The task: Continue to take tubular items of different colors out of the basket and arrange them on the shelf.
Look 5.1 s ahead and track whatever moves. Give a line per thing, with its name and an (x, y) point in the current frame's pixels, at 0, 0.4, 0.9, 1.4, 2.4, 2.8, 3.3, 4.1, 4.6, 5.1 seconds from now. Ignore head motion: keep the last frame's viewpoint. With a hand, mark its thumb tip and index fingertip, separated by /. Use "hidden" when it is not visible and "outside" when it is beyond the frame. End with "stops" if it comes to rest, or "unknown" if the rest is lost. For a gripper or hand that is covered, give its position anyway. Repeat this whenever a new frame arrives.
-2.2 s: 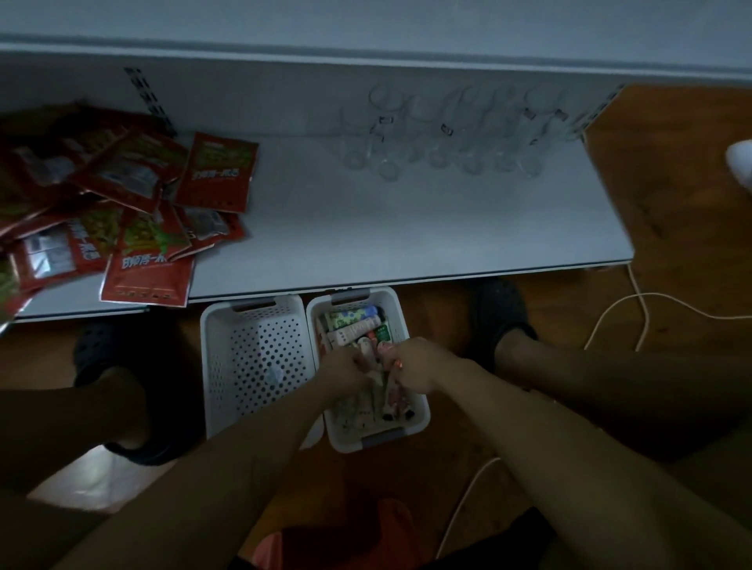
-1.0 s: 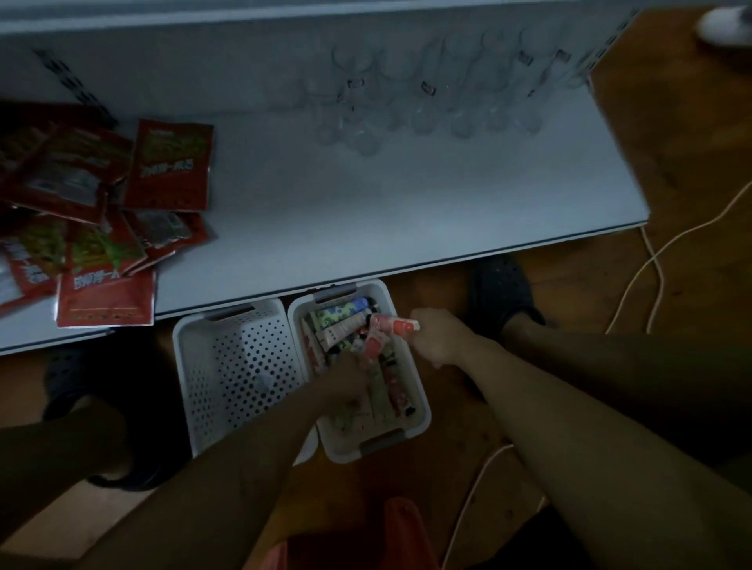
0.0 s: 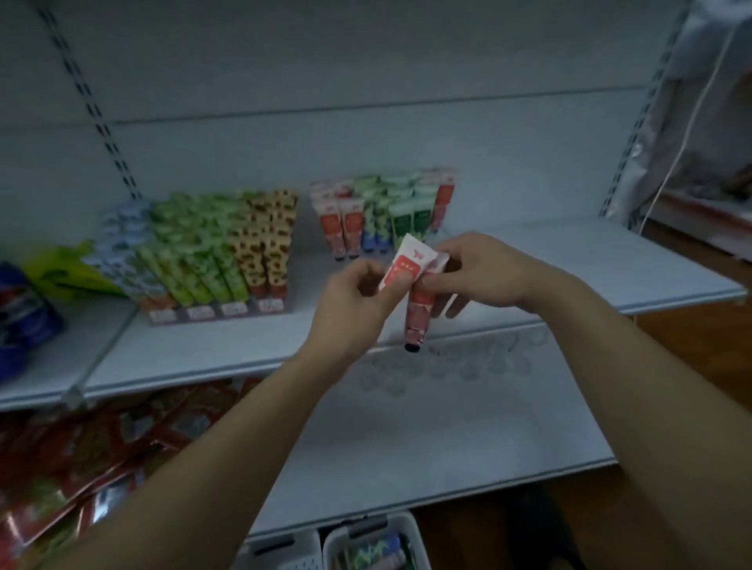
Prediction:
pink hand cream tube: (421, 306) (483, 194) (465, 196) (450, 208) (445, 211) (446, 210) (444, 219) stops
pink hand cream tube: (402, 268) (449, 179) (452, 198) (439, 218) stops
left hand: (411, 269)/(399, 286) (468, 163)/(458, 133) (461, 193)/(464, 180) (445, 198)/(443, 185) (430, 193)/(428, 179) (431, 193)/(428, 183) (440, 197)/(429, 177) (435, 197)/(436, 176) (432, 200)/(427, 181) (430, 191)/(427, 179)
right hand: (419, 283)/(414, 285) (486, 176)/(490, 182) (473, 189)/(479, 185) (461, 200)/(456, 193) (467, 198)/(450, 190) (460, 199)/(461, 201) (458, 203)/(456, 206) (458, 203)/(445, 193) (465, 203)/(452, 202) (459, 199)/(454, 203)

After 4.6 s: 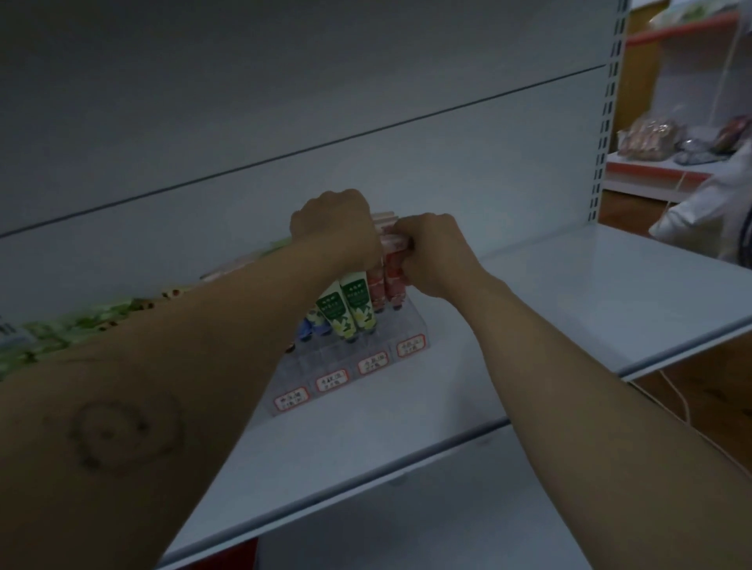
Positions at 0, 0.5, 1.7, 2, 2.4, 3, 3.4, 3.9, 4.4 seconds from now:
left hand: (369, 258)/(354, 239) (363, 248)/(352, 237) (375, 250)/(363, 224) (349, 329)/(328, 269) outside/(280, 566) outside outside outside outside
right hand: (413, 254)/(397, 254) (403, 251)/(399, 256) (404, 292)/(410, 226) (365, 338)/(366, 232) outside/(311, 520) outside outside outside outside

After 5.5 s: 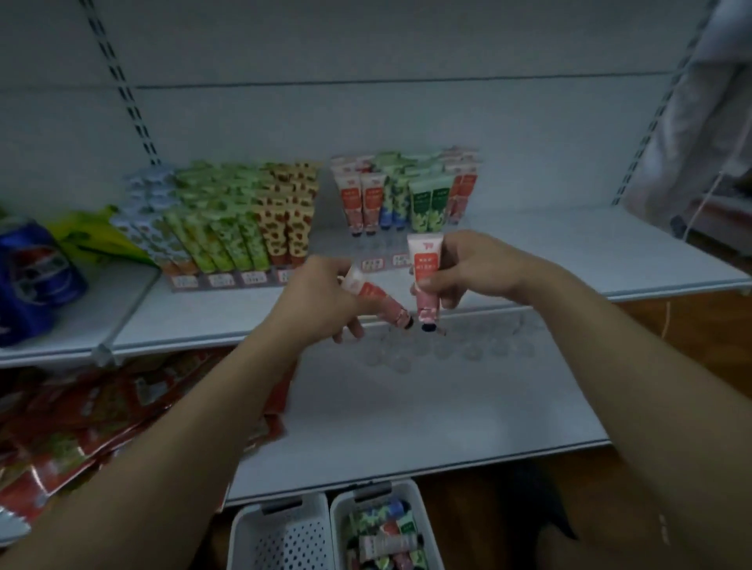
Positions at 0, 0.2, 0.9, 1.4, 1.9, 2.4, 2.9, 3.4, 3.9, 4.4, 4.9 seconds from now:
pink hand cream tube: (427, 279) (466, 209) (490, 197) (475, 198) (469, 200) stops
pink hand cream tube: (378, 299) (407, 223) (464, 194) (462, 200) (458, 199) stops
left hand: (396, 302)/(373, 298) (425, 221)/(402, 226) (479, 192)/(471, 181) (479, 192)/(467, 180) (468, 189)/(457, 185) (462, 185)/(460, 185) (458, 188)/(458, 182) (462, 194)/(457, 186) (461, 198)/(453, 189) (457, 194)/(453, 181) (467, 199)/(463, 182)
right hand: (420, 285)/(418, 279) (460, 208)/(459, 202) (496, 201)/(494, 190) (477, 196)/(477, 186) (482, 193)/(472, 189) (478, 190)/(463, 179) (474, 204)/(464, 196) (475, 197)/(464, 188) (475, 204)/(461, 195) (480, 200)/(465, 193) (477, 202)/(466, 198)

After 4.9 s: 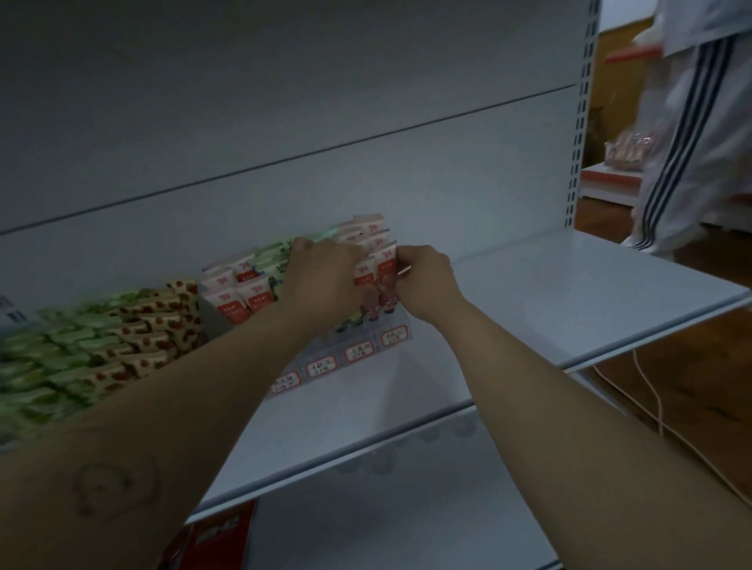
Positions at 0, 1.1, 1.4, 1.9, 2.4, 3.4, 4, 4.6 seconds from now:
pink hand cream tube: (368, 283) (354, 299) (354, 299) (354, 299) (354, 299) (354, 299) (354, 299) hidden
green and blue floral tube: hidden outside outside hidden hidden outside outside (116, 439)
green and blue floral tube: hidden hidden hidden hidden hidden outside outside (199, 368)
left hand: (377, 278)/(370, 258) outside outside outside outside outside outside (226, 360)/(203, 366)
right hand: (394, 276)/(382, 272) outside/(253, 541) outside outside outside outside outside (237, 371)/(267, 350)

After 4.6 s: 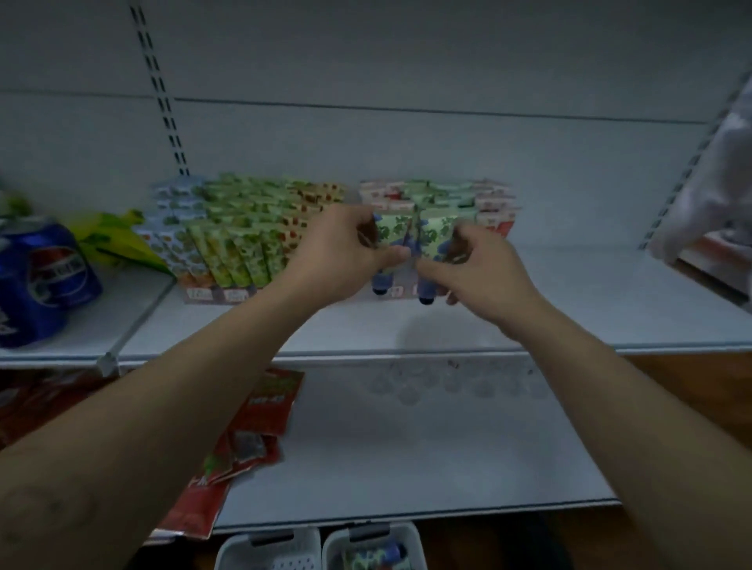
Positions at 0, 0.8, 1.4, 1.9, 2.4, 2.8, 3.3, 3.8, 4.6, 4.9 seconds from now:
green and blue floral tube: (432, 253) (427, 227) (435, 234) (444, 230) (438, 235) (439, 234) (438, 232) (442, 233) (436, 239) (434, 238)
green and blue floral tube: (389, 248) (403, 230) (411, 237) (418, 233) (416, 238) (413, 239) (413, 239) (422, 244) (417, 253) (416, 252)
left hand: (416, 247)/(387, 248) (420, 239)/(412, 220) (421, 235)/(407, 220) (423, 228)/(410, 229) (423, 230)/(407, 228) (419, 232)/(414, 225) (418, 230)/(407, 219) (441, 216)/(433, 195) (427, 220)/(421, 217) (426, 216)/(421, 215)
right hand: (412, 259)/(433, 253) (424, 238)/(423, 208) (429, 234)/(429, 223) (435, 222)/(428, 201) (434, 223)/(436, 214) (436, 222)/(434, 210) (436, 231)/(432, 208) (454, 222)/(449, 208) (450, 232)/(451, 219) (449, 228)/(448, 221)

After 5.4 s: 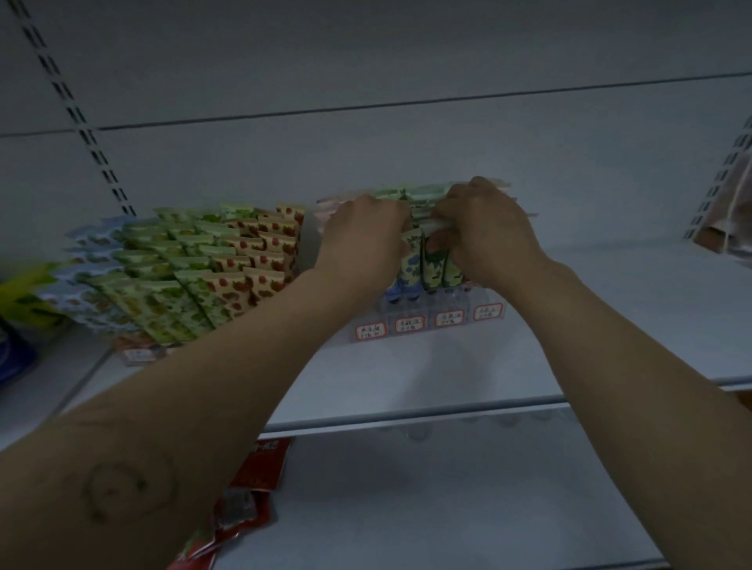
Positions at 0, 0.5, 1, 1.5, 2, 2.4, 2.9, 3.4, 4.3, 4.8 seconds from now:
pink tube with pale back: hidden hidden hidden hidden outside outside outside outside outside (296, 484)
left hand: (400, 229)/(396, 227) (402, 233)/(399, 230) (399, 232)/(398, 231) (392, 266)/(403, 223) (349, 529)/(343, 457) outside outside outside outside (298, 438)/(292, 451)
right hand: (431, 238)/(437, 229) (448, 239)/(437, 226) (432, 247)/(429, 232) (456, 281)/(457, 208) (384, 551)/(385, 450) outside outside outside outside (337, 486)/(321, 486)

